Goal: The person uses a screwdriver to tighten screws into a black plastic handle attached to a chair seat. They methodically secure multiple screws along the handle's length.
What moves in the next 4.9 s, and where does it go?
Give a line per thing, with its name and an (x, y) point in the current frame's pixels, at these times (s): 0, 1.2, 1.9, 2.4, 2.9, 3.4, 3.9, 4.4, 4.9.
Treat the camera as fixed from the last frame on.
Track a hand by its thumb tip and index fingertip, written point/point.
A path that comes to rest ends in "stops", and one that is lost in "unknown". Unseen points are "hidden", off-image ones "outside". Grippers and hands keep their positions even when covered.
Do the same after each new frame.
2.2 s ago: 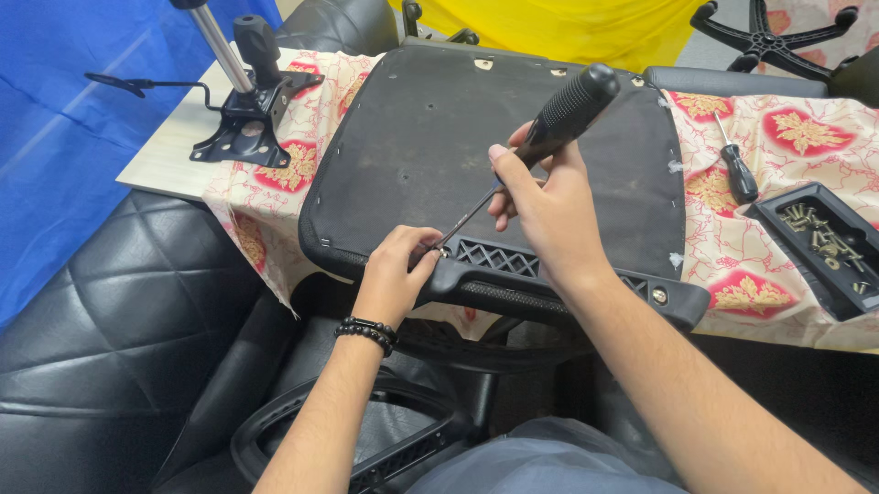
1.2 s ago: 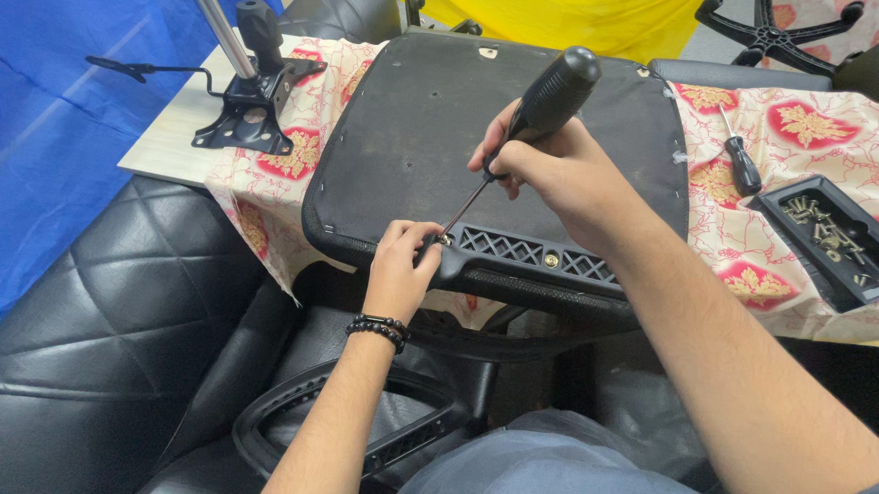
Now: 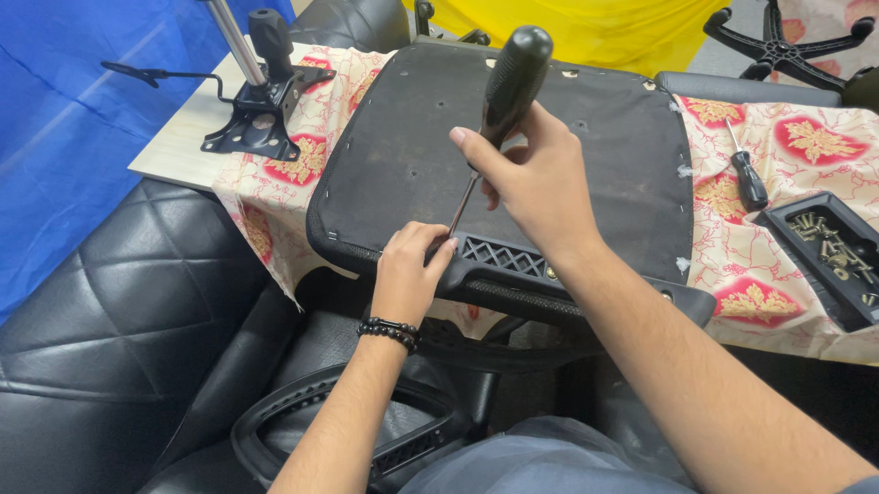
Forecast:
large black-handled screwdriver: (500, 113) (444, 104) (404, 105) (415, 106) (410, 119) (419, 98) (411, 108) (409, 112) (395, 110)
left hand: (453, 242)/(445, 233) (429, 245)/(418, 241) (432, 247)/(418, 245) (437, 240)/(428, 235) (439, 234)/(426, 235) (443, 233)/(427, 234) (434, 239)/(414, 247) (438, 239)/(419, 248) (437, 273)/(413, 251)
right hand: (458, 140)/(481, 139) (438, 135)/(429, 112) (407, 123)/(388, 104) (440, 101)/(400, 103) (438, 112)/(406, 124) (441, 99)/(414, 117) (444, 101)/(405, 126) (435, 117)/(394, 153) (426, 128)/(399, 134)

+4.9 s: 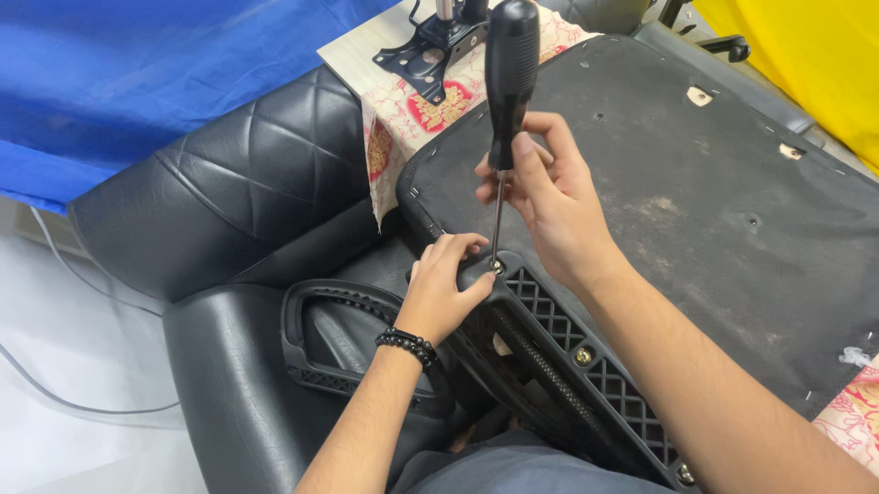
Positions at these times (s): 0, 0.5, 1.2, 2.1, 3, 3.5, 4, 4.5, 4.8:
large black-handled screwdriver: (507, 110) (521, 107) (524, 109) (517, 109) (549, 109) (542, 114) (562, 112) (518, 108) (513, 107)
left hand: (489, 280)/(483, 247) (489, 277)/(487, 252) (519, 305)/(481, 245) (491, 312)/(481, 250) (490, 308)/(484, 249) (492, 309)/(485, 251) (469, 252)/(505, 270) (464, 253)/(475, 282) (465, 252)/(476, 282)
right hand: (525, 143)/(505, 135) (532, 135)/(513, 125) (541, 121)/(519, 120) (517, 139)/(505, 115) (553, 134)/(524, 110) (543, 148)/(539, 116) (546, 138)/(548, 119) (499, 136)/(515, 112) (519, 136)/(492, 112)

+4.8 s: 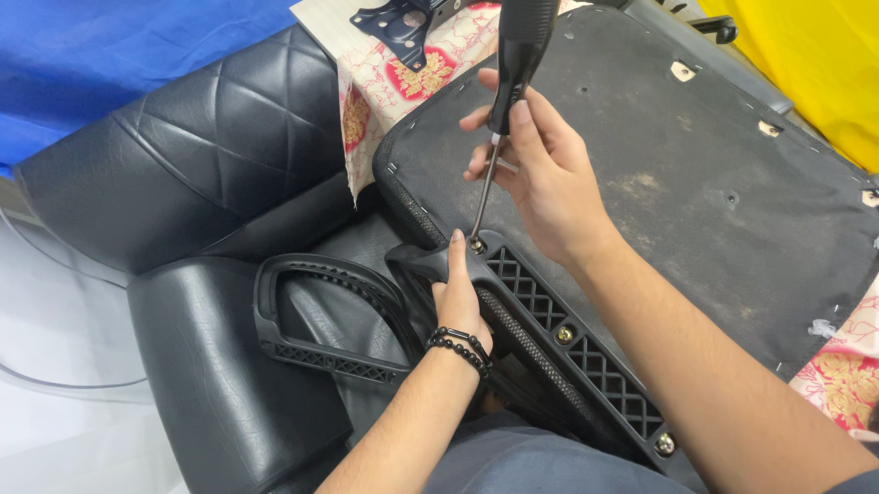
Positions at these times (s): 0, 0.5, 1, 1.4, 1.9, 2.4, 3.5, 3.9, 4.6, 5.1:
large black-handled screwdriver: (514, 80) (523, 82) (735, 185) outside outside outside outside outside outside outside
left hand: (456, 234)/(466, 264) (466, 233)/(466, 260) (442, 231)/(464, 258) (575, 399)/(546, 359) (622, 440)/(560, 384) (629, 449)/(575, 386) (622, 447)/(570, 385) (623, 448)/(566, 385) outside/(653, 462) (685, 493)/(686, 473)
right hand: (521, 112)/(491, 85) (500, 101)/(496, 77) (731, 185)/(706, 179) outside outside outside outside outside outside outside

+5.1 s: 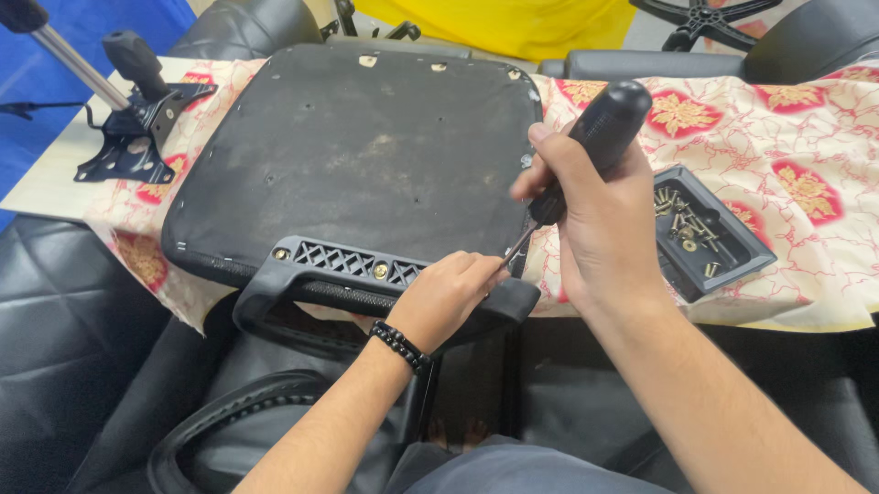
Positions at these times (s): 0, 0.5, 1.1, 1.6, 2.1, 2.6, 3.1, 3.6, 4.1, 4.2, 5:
large black-handled screwdriver: (580, 165) (575, 160) (562, 162) (583, 171) (581, 180) (567, 157) (555, 171) (553, 156) stops
left hand: (501, 282)/(495, 271) (504, 282)/(492, 276) (490, 298)/(488, 277) (481, 298)/(479, 279) stops
right hand: (540, 140)/(561, 144) (535, 158)/(541, 145) (514, 141)/(529, 141) (558, 171)/(561, 166) (540, 180)/(552, 174) (593, 155)/(550, 138) (628, 147)/(530, 174) (632, 137)/(529, 163) (633, 152)/(540, 178) (622, 152)/(540, 173) (598, 148)/(541, 119)

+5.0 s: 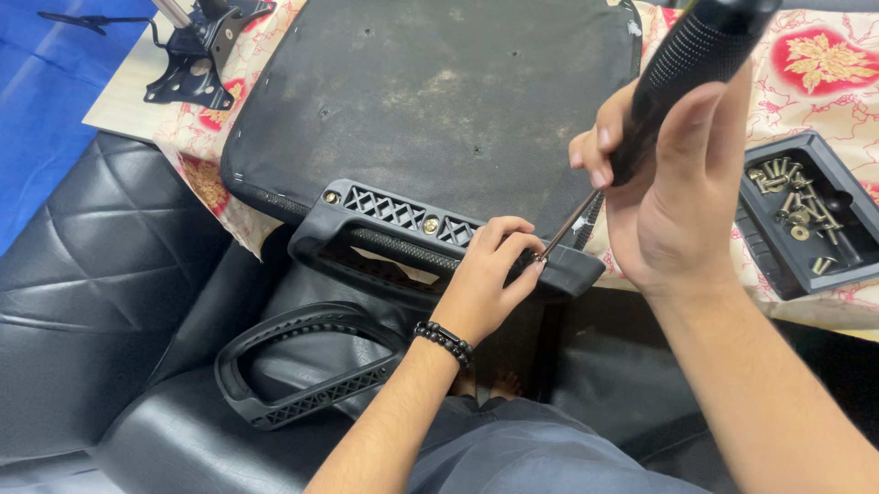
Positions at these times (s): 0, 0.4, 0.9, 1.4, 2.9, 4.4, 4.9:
large black-handled screwdriver: (657, 110) (663, 112) (682, 131) (683, 132) (632, 167) (618, 159) (609, 152)
right hand: (726, 113)/(644, 62) (754, 87)/(617, 112) (832, 112)/(659, 135) (805, 153)/(649, 169) (720, 133)/(587, 184) (707, 157)/(572, 169) (681, 152)/(574, 160)

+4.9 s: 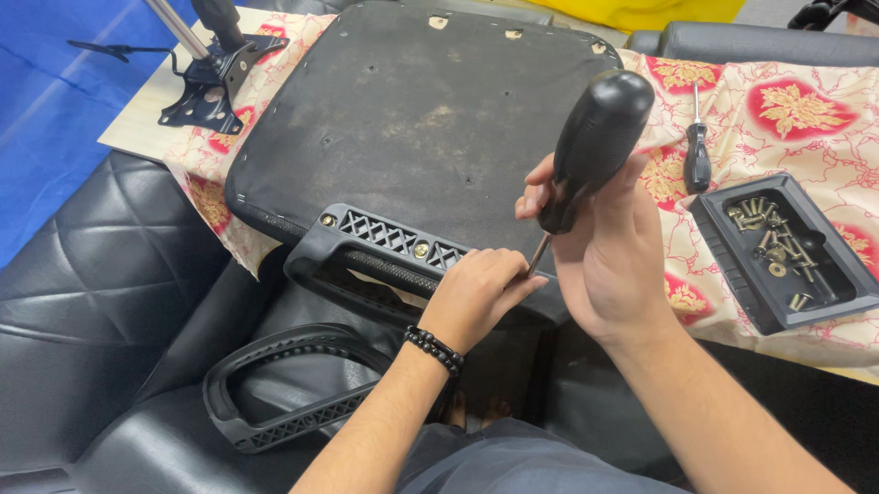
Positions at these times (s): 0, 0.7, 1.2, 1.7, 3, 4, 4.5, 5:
large black-handled screwdriver: (582, 167) (564, 168) (586, 152) (581, 150) (597, 148) (592, 149) (611, 141) (599, 148)
left hand: (541, 284)/(520, 278) (541, 282)/(524, 274) (540, 282)/(526, 271) (538, 283)/(528, 267) (532, 292)/(527, 269) (525, 298)/(524, 273) (469, 296)/(471, 320) (498, 274)/(493, 285)
right hand: (642, 167)/(553, 175) (590, 195)/(531, 180) (572, 212)/(562, 176) (561, 214)/(559, 186) (602, 187)/(553, 176) (604, 178)/(552, 166) (641, 164)/(561, 184) (618, 180)/(576, 172)

